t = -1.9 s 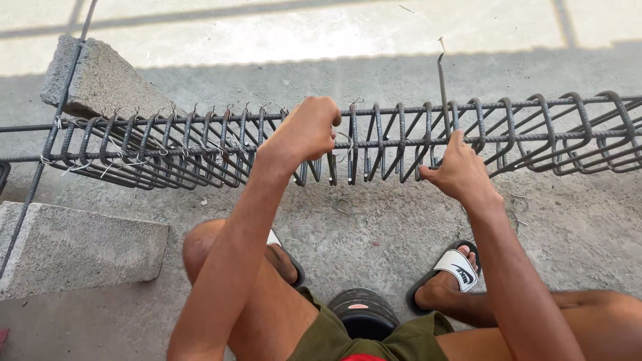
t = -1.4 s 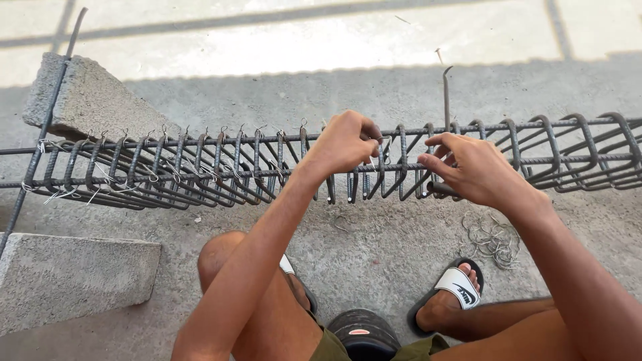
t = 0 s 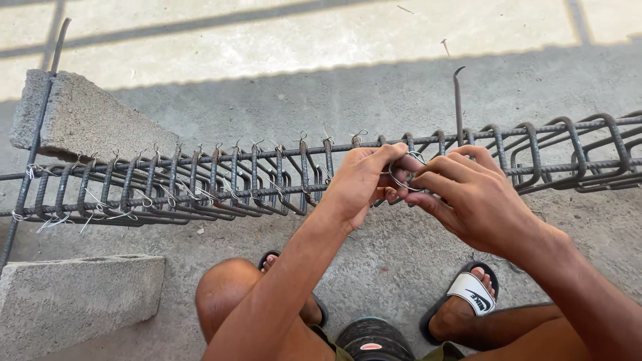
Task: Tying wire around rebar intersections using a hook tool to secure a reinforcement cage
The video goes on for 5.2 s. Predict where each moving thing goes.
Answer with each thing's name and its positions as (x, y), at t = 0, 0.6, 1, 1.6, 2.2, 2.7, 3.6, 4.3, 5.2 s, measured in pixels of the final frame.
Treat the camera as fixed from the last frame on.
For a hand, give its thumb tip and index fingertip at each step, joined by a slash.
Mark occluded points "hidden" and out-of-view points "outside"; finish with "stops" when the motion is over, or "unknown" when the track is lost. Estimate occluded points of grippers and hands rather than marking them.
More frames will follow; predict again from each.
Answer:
short piece of silver tie wire: (405, 170) (433, 168) (423, 182) (421, 234) (417, 190) (420, 184) (415, 204) (399, 202) (395, 211)
left hand: (398, 146)/(411, 169) (421, 159)/(410, 191) (411, 175)/(406, 198) (412, 243)/(387, 252) (414, 176)/(402, 206) (411, 170)/(407, 209) (403, 208)/(388, 237) (389, 195)/(391, 220) (385, 205)/(382, 226)
right hand: (411, 203)/(413, 187) (457, 165)/(459, 211) (443, 182)/(450, 226) (430, 236)/(455, 251) (430, 207)/(424, 221) (428, 197)/(438, 199) (442, 193)/(433, 200) (408, 210)/(415, 215) (406, 214)/(418, 217)

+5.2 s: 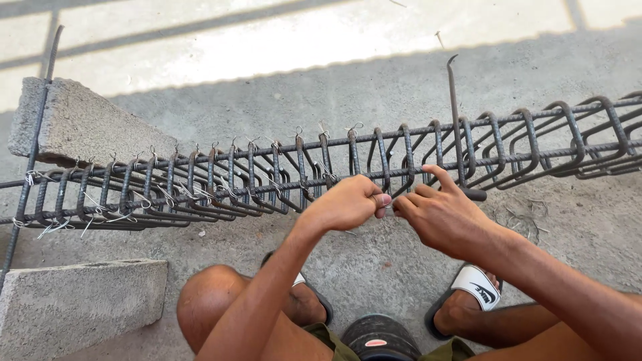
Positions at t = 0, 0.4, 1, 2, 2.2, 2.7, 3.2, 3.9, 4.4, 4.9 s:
short piece of silver tie wire: (390, 205) (393, 196) (398, 182) (384, 263) (386, 279) (404, 197) (410, 215) (397, 205) (373, 190) (369, 190)
left hand: (380, 198)/(378, 219) (393, 189)/(385, 209) (387, 174)/(384, 200) (371, 262)/(372, 280) (370, 278)/(369, 294) (388, 188)/(380, 225) (395, 214)/(371, 233) (327, 139)/(313, 151) (344, 164)/(344, 160) (333, 152)/(334, 151)
right hand: (401, 206)/(412, 209) (399, 197)/(415, 204) (411, 190)/(422, 192) (409, 274)/(410, 281) (411, 292)/(415, 301) (435, 210)/(426, 206) (451, 222)/(433, 220) (409, 216)/(401, 226) (378, 191)/(371, 200) (372, 192)/(364, 206)

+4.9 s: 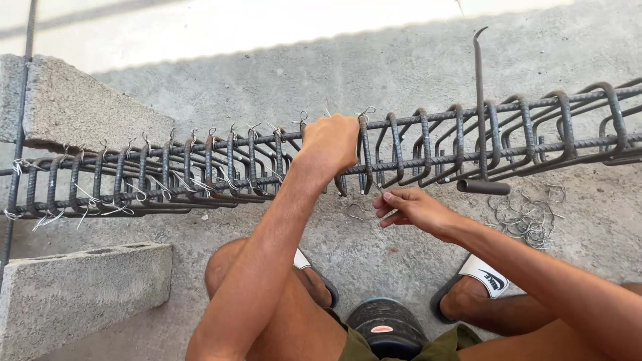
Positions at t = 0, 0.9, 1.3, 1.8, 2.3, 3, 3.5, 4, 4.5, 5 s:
metal hook tool with T-handle: (480, 110) (480, 110) (480, 110) (480, 110) (480, 110) (480, 110) (480, 110) (485, 114) (541, 197) (465, 209)
short piece of silver tie wire: (381, 191) (388, 189) (381, 185) (387, 174) (389, 181) hidden hidden hidden hidden hidden
left hand: (342, 151)/(343, 148) (356, 182)/(364, 173) (352, 163)/(360, 163) (358, 167)/(361, 167) (388, 185)/(362, 166) (397, 164)/(364, 174) (370, 153)/(361, 156) (366, 153)/(361, 155) (369, 155)/(372, 159) (378, 159)/(377, 160)
right hand: (385, 194)/(376, 208) (393, 192)/(394, 209) (388, 187)/(389, 207) (391, 174)/(393, 193) (384, 169)/(398, 182) (441, 156)/(463, 171) (482, 150)/(504, 134) (482, 159)/(501, 124) (598, 233)/(568, 196) (529, 242)/(502, 213)

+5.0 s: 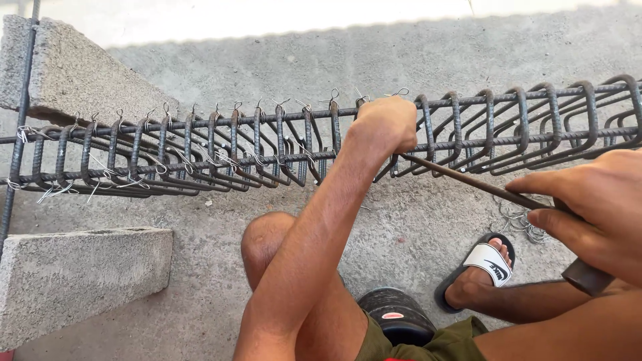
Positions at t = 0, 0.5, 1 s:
metal hook tool with T-handle: (487, 188) (475, 203) (471, 211)
right hand: (549, 220)/(521, 192) (533, 251)/(518, 219) (521, 291)/(509, 228)

